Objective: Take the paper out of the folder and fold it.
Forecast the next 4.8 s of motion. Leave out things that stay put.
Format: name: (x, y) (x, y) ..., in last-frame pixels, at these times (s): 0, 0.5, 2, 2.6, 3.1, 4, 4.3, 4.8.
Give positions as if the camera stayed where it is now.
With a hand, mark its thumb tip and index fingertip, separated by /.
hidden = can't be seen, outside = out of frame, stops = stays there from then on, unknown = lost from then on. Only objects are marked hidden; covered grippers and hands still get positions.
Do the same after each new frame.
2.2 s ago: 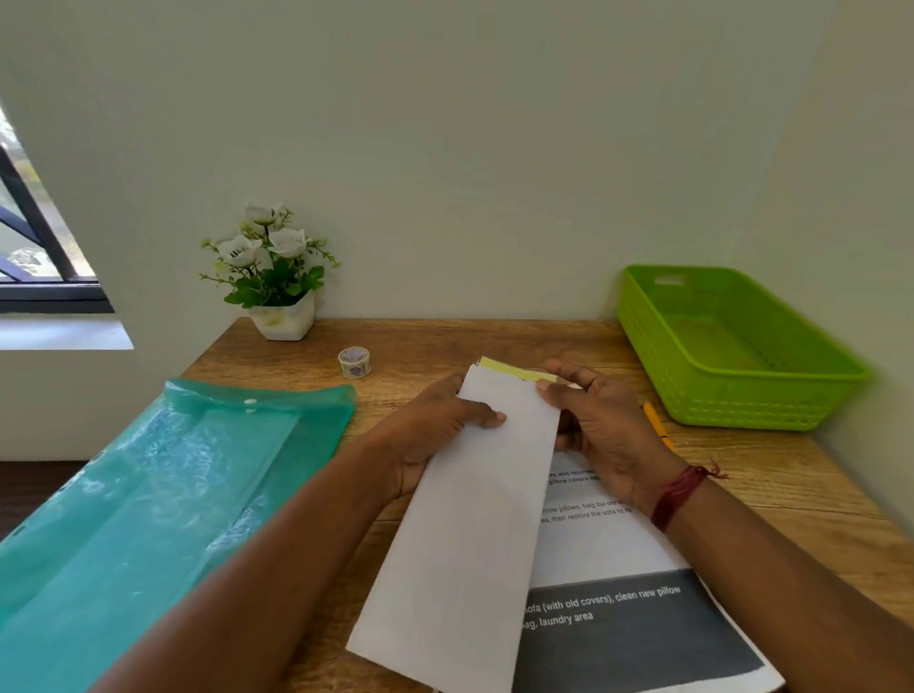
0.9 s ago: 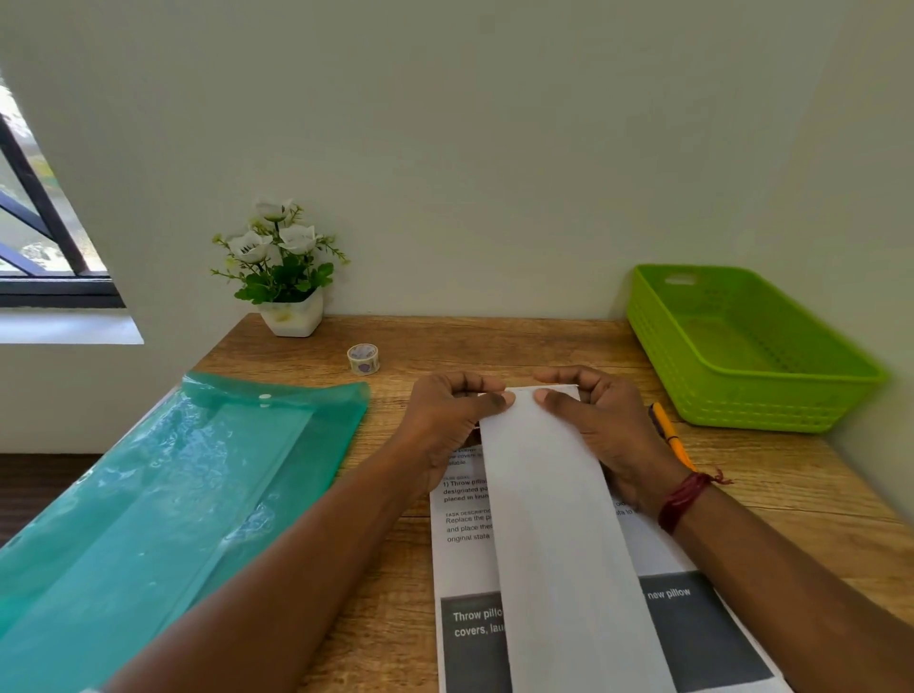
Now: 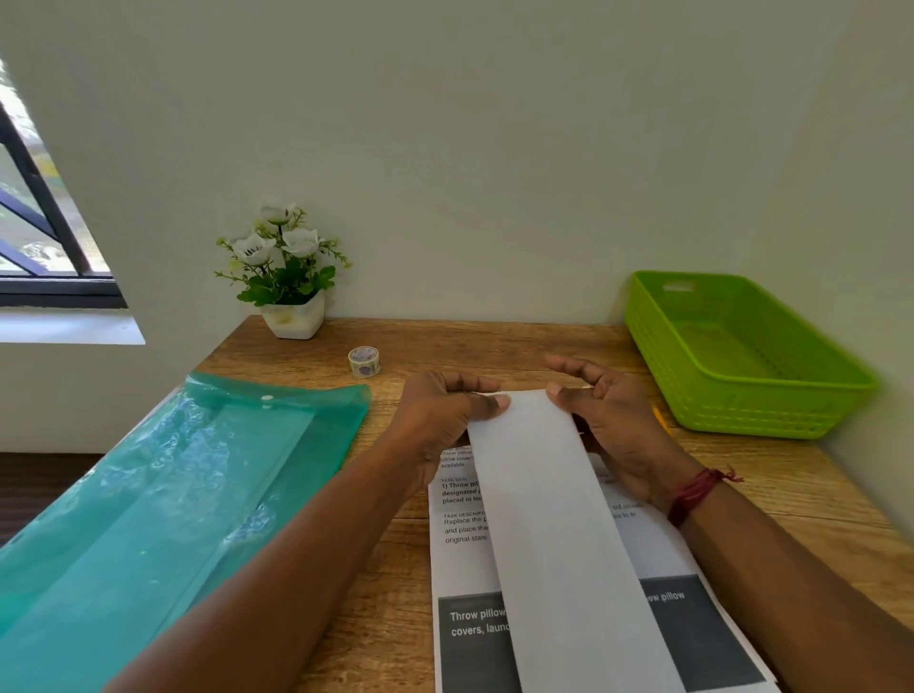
folded white paper: (551, 522) (504, 421) (506, 435) (504, 445) (501, 444) stops
left hand: (509, 404)/(498, 392) (401, 330)/(388, 330) (415, 476)/(431, 422) (509, 479)/(486, 410) (504, 475)/(494, 408) (485, 450)/(449, 395) (484, 443)/(444, 390) (468, 400)/(441, 354)
right hand: (543, 389)/(541, 360) (549, 462)/(533, 436) (549, 463)/(546, 404) (520, 468)/(527, 406) (501, 481)/(504, 413) (523, 446)/(543, 400) (527, 440)/(551, 399) (532, 426)/(551, 389)

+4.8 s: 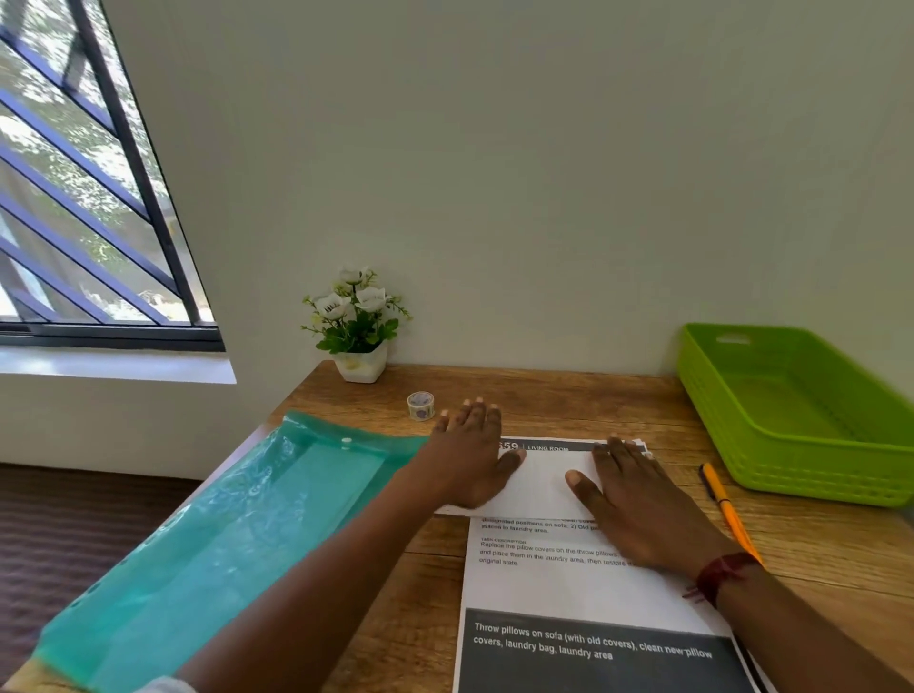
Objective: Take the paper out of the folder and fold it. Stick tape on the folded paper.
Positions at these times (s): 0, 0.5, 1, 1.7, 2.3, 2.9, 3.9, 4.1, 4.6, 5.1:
small patterned tape roll: (420, 406) (420, 405) (485, 383) (553, 423) (553, 429) (548, 430) (545, 429) (547, 430) (547, 430) (555, 433)
left hand: (515, 446)/(491, 400) (417, 405)/(413, 399) (485, 393)/(485, 393) (560, 436)/(567, 434) (564, 440)/(568, 437) (564, 443)/(561, 434) (560, 444)/(553, 434) (562, 445)/(553, 435) (560, 442)/(551, 436) (569, 444)/(565, 439)
right hand: (576, 474)/(597, 438) (581, 446)/(575, 436) (563, 456)/(564, 432) (563, 444)/(564, 402) (569, 440)/(565, 421) (565, 441)/(565, 435) (562, 443)/(565, 438) (563, 444)/(563, 445) (562, 440)/(568, 426) (576, 435)/(572, 430)

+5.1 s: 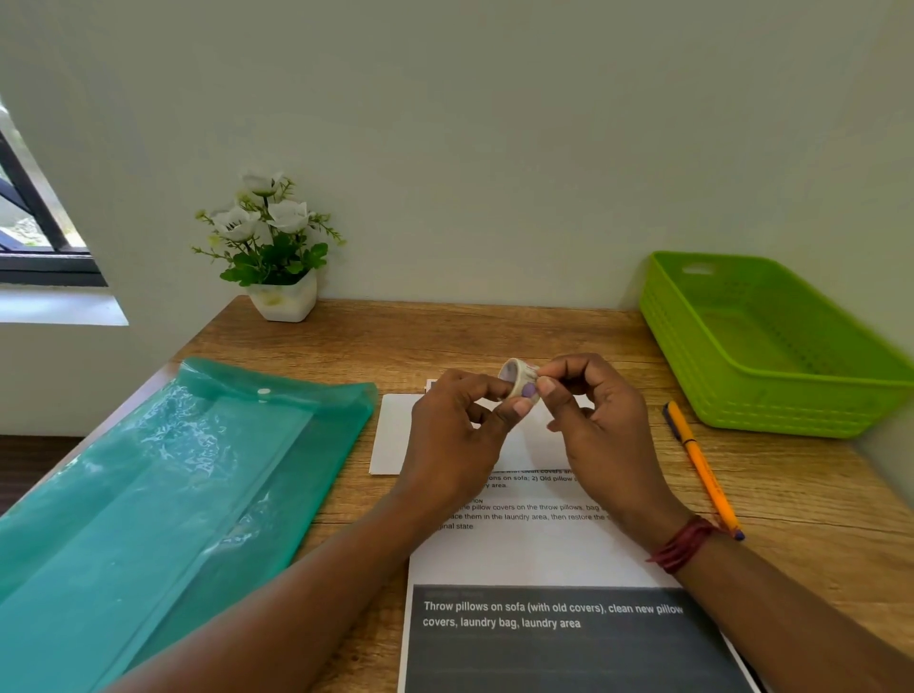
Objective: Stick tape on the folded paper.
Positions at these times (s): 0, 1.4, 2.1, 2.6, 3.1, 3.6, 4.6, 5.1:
small patterned tape roll: (520, 379) (515, 380) (514, 384) (512, 385) (515, 394) (510, 396) (505, 390) (500, 388)
left hand: (534, 390)/(529, 385) (529, 396)/(525, 395) (526, 385)/(516, 402) (527, 390)/(517, 402) (506, 394)/(517, 406) (498, 384)/(509, 406) (494, 377)/(501, 399) (488, 368)/(500, 399)

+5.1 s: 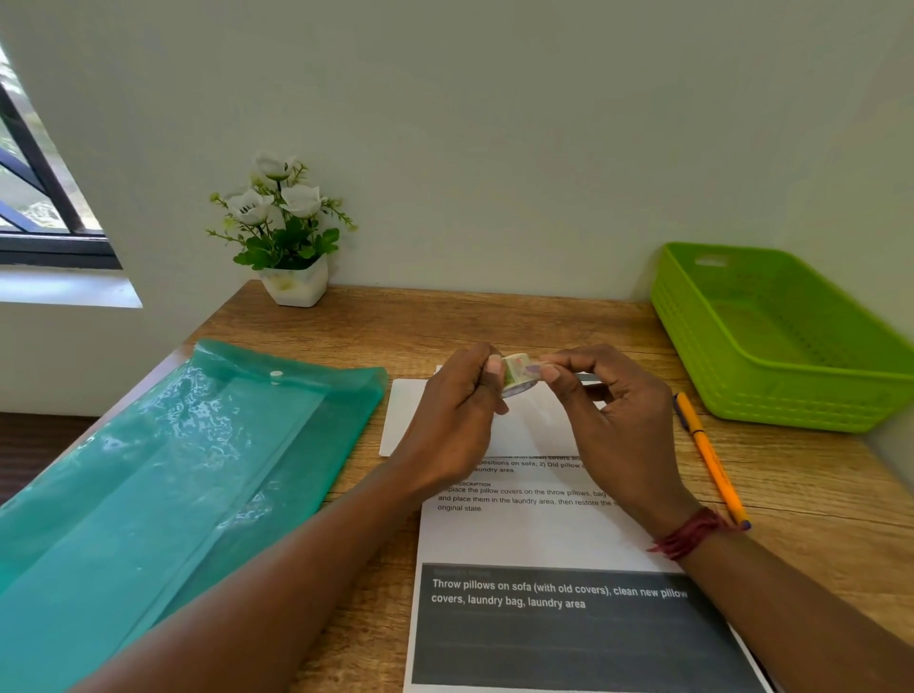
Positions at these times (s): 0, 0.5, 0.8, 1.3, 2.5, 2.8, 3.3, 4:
small patterned tape roll: (511, 373) (504, 365) (491, 357) (365, 316) (353, 331) stops
small piece of patterned tape: (536, 370) (546, 366) (563, 356) (600, 342) (615, 386) (608, 393) (599, 379) (616, 379)
left hand: (499, 354)/(510, 385) (488, 355)/(494, 381) (491, 361)/(496, 363) (366, 308)/(363, 307) (608, 380)/(602, 376) (604, 384)/(606, 389) (594, 360)/(588, 371) (604, 365)/(609, 378)
right hand: (550, 363)/(548, 356) (559, 353)/(552, 351) (575, 351)/(577, 345) (611, 340)/(611, 326) (640, 388)/(605, 340) (641, 392)/(596, 346) (620, 359)/(621, 355) (607, 386)/(628, 374)

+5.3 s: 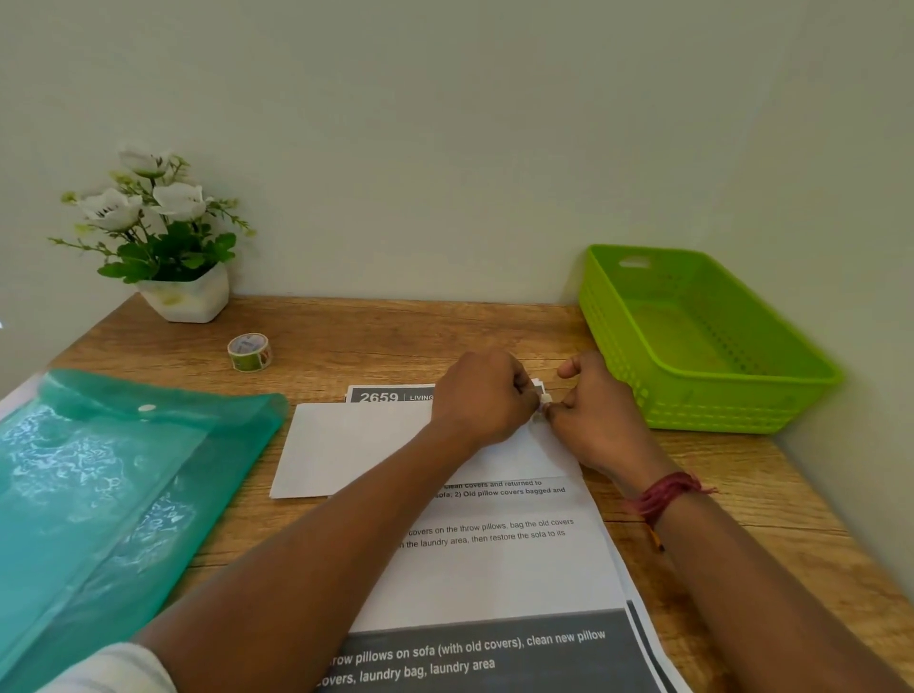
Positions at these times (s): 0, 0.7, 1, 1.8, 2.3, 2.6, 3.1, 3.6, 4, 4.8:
right hand: (542, 402)/(558, 370) (547, 403)/(557, 366) (548, 404)/(559, 369) (547, 405)/(543, 391) (557, 417)/(524, 399) (556, 421)/(522, 417) (566, 410)/(549, 408) (565, 408)/(526, 384) (564, 409)/(532, 394) (542, 408)/(532, 416)

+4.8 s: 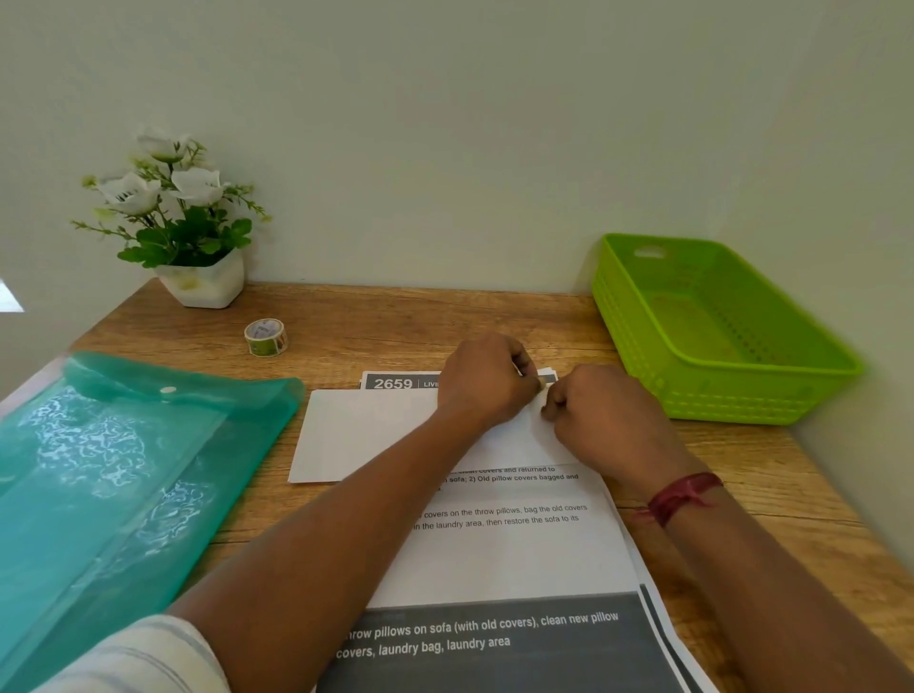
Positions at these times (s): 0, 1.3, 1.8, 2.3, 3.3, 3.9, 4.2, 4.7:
folded white paper: (417, 414) (435, 416) (425, 435) (441, 439) (496, 364) (758, 283) (757, 286) (717, 322)
small piece of patterned tape: hidden (563, 400) (530, 379) (506, 371) (496, 233) (727, 162) (707, 227) hidden
left hand: (537, 376)/(533, 378) (425, 439)/(404, 378) (407, 409)/(383, 375) (390, 393)/(351, 431) (422, 337)/(436, 365) (708, 362)/(678, 341) (743, 345)/(711, 339) (744, 366)/(710, 351)
right hand: (556, 397)/(546, 405) (421, 496)/(412, 447) (433, 478)/(440, 460) (445, 484)/(460, 470) (529, 416)/(524, 470) (871, 336)/(866, 412) (853, 293)/(863, 353) (782, 305)/(799, 346)

